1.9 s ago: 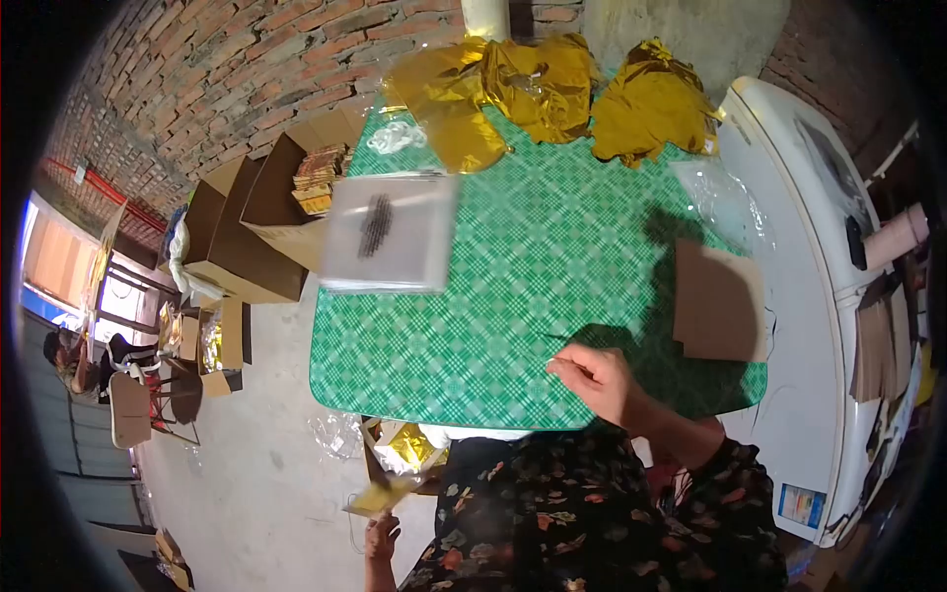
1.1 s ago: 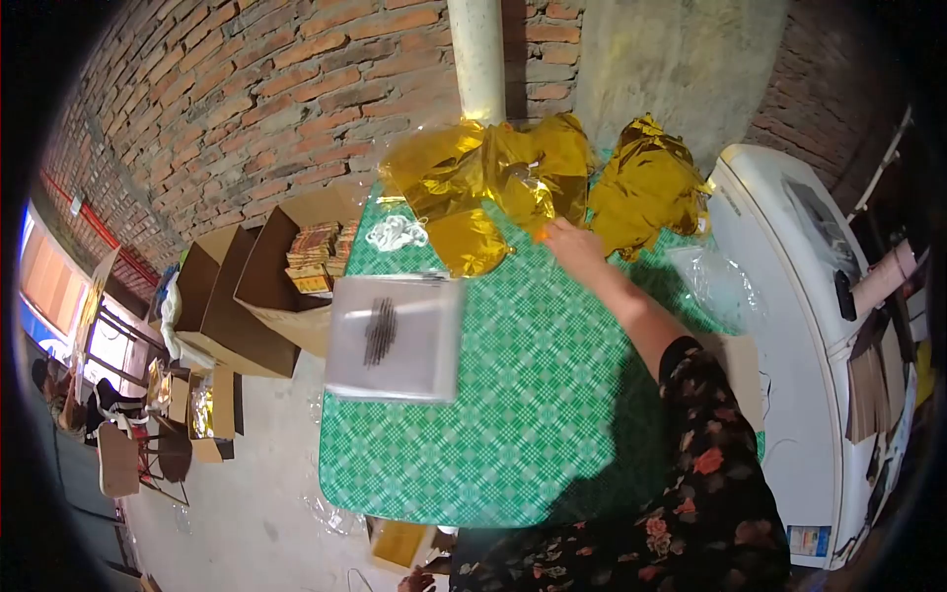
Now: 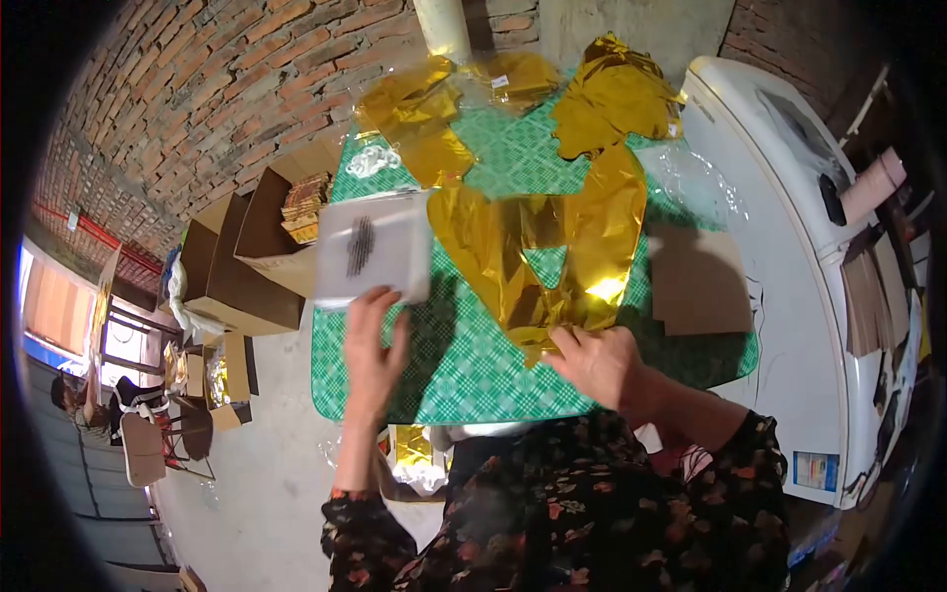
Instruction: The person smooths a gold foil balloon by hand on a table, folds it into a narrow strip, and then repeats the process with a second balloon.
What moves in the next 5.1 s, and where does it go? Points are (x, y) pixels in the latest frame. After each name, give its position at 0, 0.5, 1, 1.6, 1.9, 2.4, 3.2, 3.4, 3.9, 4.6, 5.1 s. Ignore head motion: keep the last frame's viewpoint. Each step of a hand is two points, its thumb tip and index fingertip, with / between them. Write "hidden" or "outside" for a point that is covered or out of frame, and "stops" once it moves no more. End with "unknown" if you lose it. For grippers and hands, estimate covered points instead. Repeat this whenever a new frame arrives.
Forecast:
gold foil letter A balloon: (545, 237) (541, 253) (525, 256) (532, 266) (527, 253) stops
left hand: (402, 318)/(395, 295) (536, 332)/(525, 288) (529, 337)/(514, 294) (527, 307)/(508, 262) (535, 303)/(517, 254) (534, 303)/(517, 255) (530, 301)/(516, 259) (530, 302)/(518, 260) (532, 302)/(518, 260) (538, 308)/(522, 260) (538, 308)/(522, 259)
right hand: (556, 356)/(566, 340) (588, 352)/(594, 318) (588, 351)/(590, 321) (674, 325)/(660, 311) (771, 358)/(799, 326) (762, 317)/(764, 308) (766, 334)/(765, 337) (758, 334)/(758, 337) (814, 328)/(778, 326) (554, 292)/(568, 239) (531, 245)/(530, 201)

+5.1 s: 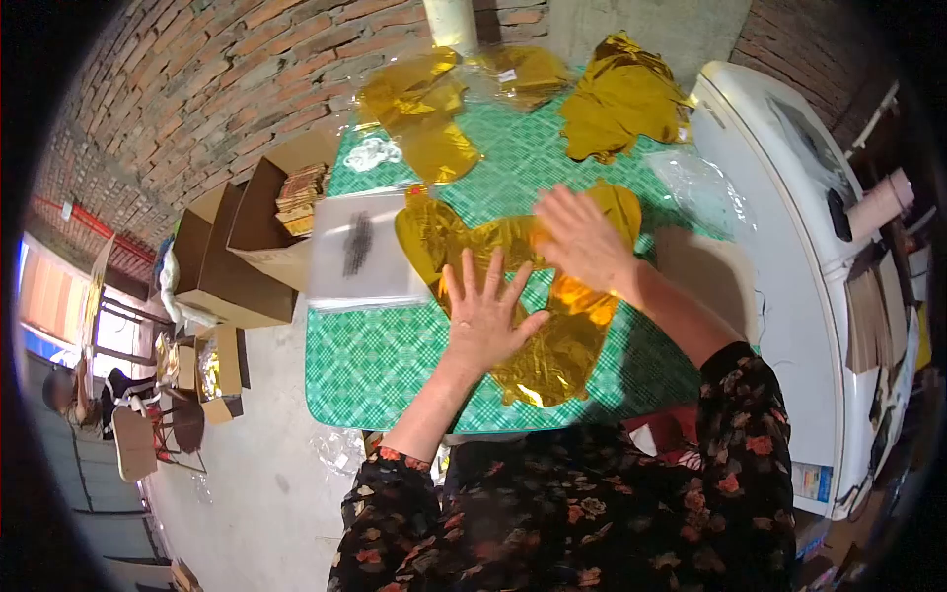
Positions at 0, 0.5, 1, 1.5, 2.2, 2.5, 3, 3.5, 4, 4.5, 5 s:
left hand: (544, 315)/(528, 264) (543, 316)/(519, 269) (534, 305)/(514, 250) (514, 295)/(503, 261) (493, 278)/(490, 252) (434, 201)/(425, 172) (437, 167)/(419, 147) (437, 175)/(431, 161) (435, 169)/(433, 162) (437, 168)/(431, 160) (441, 177)/(421, 149)
right hand: (538, 249)/(538, 204) (426, 275)/(411, 242) (555, 168)/(558, 146) (578, 173)/(582, 151) (463, 181)/(454, 164) (464, 174)/(461, 169) (451, 154)/(468, 155) (461, 146)/(464, 140) (463, 168)/(454, 163) (450, 164)/(458, 161) (449, 151)/(465, 156)

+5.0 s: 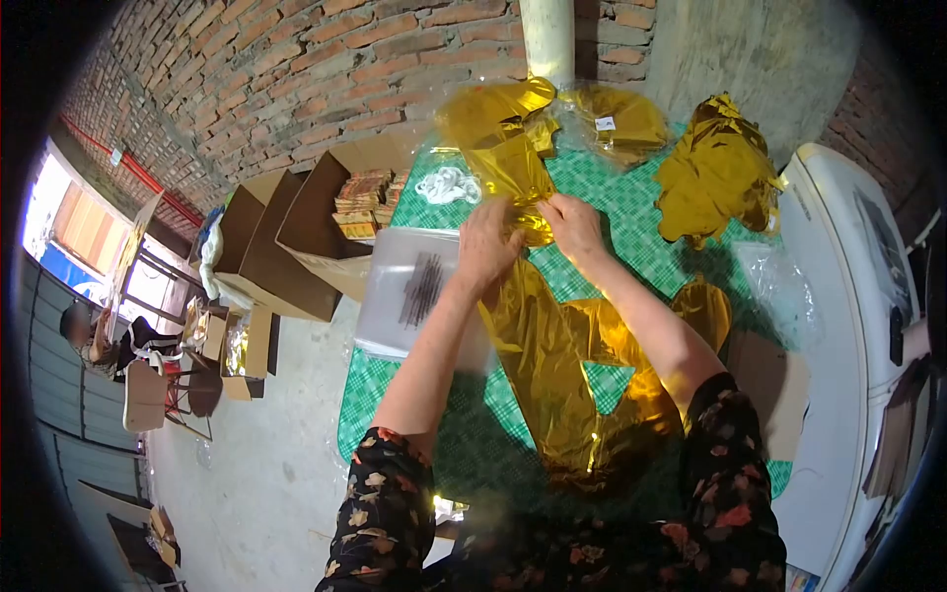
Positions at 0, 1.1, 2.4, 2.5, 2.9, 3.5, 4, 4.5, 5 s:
gold foil letter balloon: (503, 151) (517, 110) (605, 314) (610, 324) (611, 364) (648, 382) (627, 389) (617, 394) (611, 396)
left hand: (524, 232)/(506, 195) (532, 205)/(505, 181) (520, 142)/(508, 114) (529, 127)/(505, 93) (594, 137)/(582, 109) (620, 395)/(629, 350) (607, 406)/(615, 358) (554, 440)/(563, 415) (551, 459)/(559, 436)
right hand: (537, 205)/(553, 214) (576, 105)/(582, 105) (662, 460)/(665, 452) (659, 476)/(662, 467) (620, 508)/(618, 495) (593, 518)/(592, 503) (589, 507)/(588, 492) (589, 509)/(585, 495) (580, 508)/(579, 496)

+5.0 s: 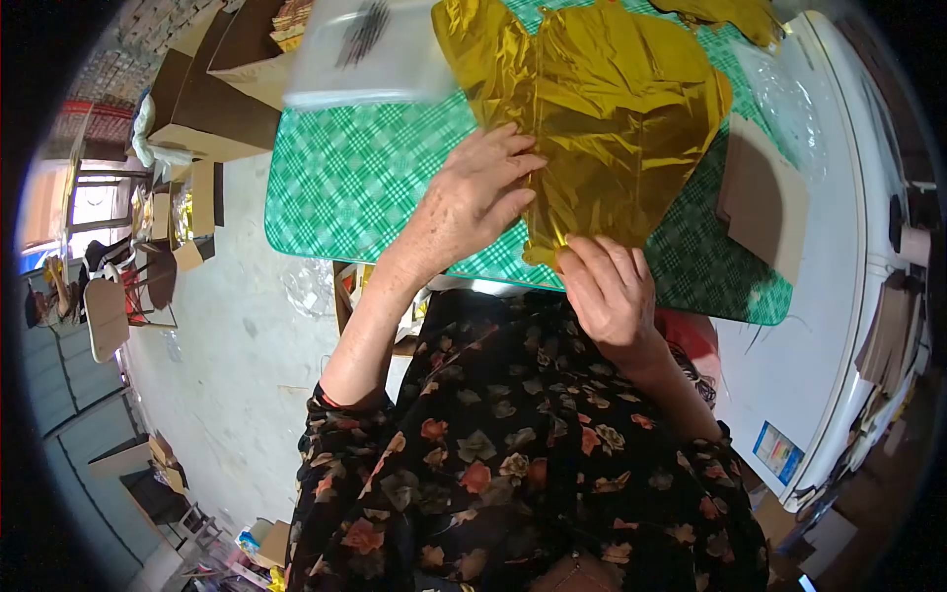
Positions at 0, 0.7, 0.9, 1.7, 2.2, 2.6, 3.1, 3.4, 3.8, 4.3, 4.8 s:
gold foil letter balloon: (722, 15) (722, 15) (722, 15) (722, 15) (722, 15) (722, 15) (722, 15) (722, 15) (722, 15) (722, 15) outside
left hand: (530, 195)/(538, 164) (530, 213)/(541, 180) (529, 214)/(542, 179) (535, 221)/(546, 180) (522, 210)/(539, 144) (519, 211)/(538, 142) (585, 192)/(593, 119) (624, 184)/(619, 111) (616, 186)/(610, 115) unknown
right hand: (569, 273)/(568, 250) (568, 267)/(577, 224) (580, 267)/(584, 229) (589, 30)/outside (603, 15)/(608, 4) (609, 12)/(612, 1) (578, 48)/(577, 4) (580, 53)/(577, 11) (569, 54)/(569, 7) (703, 48)/(707, 35) (688, 19)/(684, 15)

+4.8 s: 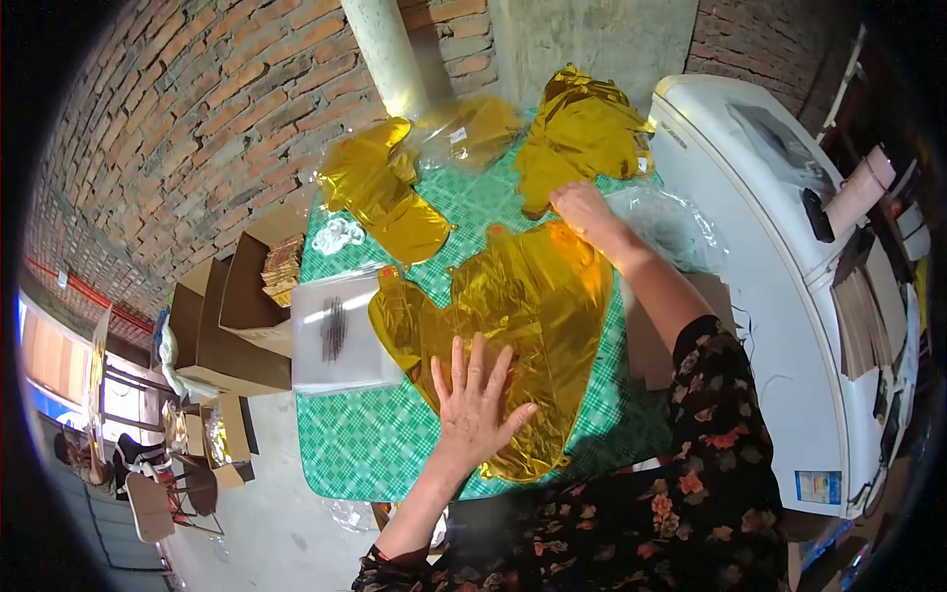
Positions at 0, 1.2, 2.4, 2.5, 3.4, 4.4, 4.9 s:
gold foil letter balloon: (577, 145) (571, 157) (385, 123) (364, 154) (376, 174) (509, 188) (465, 339)
left hand: (533, 405)/(507, 349) (543, 143)/(543, 152) (273, 110)/(279, 102) (247, 138)/(254, 130) (276, 33)/(295, 31) unknown
right hand: (560, 205)/(556, 201) (555, 163)/(571, 157) (581, 143)/(587, 140) (583, 126)/(591, 121) (451, 207)/(456, 198) (468, 272)/(439, 298) (545, 257)/(536, 248)

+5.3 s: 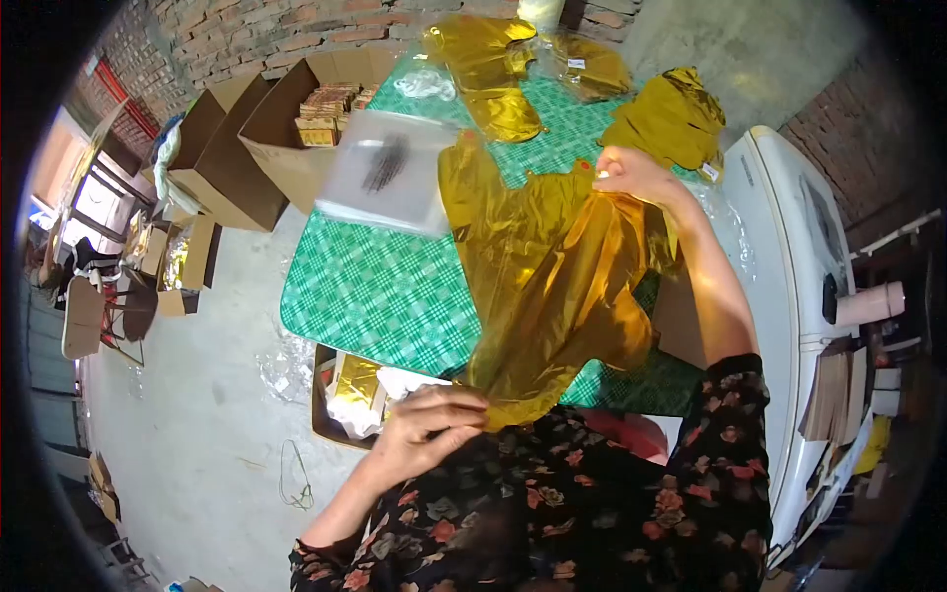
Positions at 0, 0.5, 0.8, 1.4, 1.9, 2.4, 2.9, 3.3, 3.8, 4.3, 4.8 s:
gold foil letter balloon: (577, 303) (583, 314) (591, 334) (578, 330) (586, 326) (600, 342) (629, 346) (626, 388) (629, 388) (604, 436) hidden
left hand: (476, 431)/(482, 421) (519, 452)/(534, 435) (529, 461)/(540, 445) (525, 468)/(548, 452) (548, 462)/(575, 438) (480, 391)/(483, 367) (483, 389)/(491, 360) (483, 390)/(490, 354) (487, 390)/(489, 361) (488, 390)/(488, 371) (486, 382)/(490, 368)
right hand: (597, 182)/(601, 172) (597, 169)/(608, 170) (614, 186)/(624, 191) (591, 211)/(596, 211) (595, 217)/(601, 213) (610, 207)/(607, 206) (713, 234)/(706, 220) (707, 278)/(704, 277) (697, 293)/(689, 289) (593, 405)/(591, 395) (564, 416)/(567, 381)

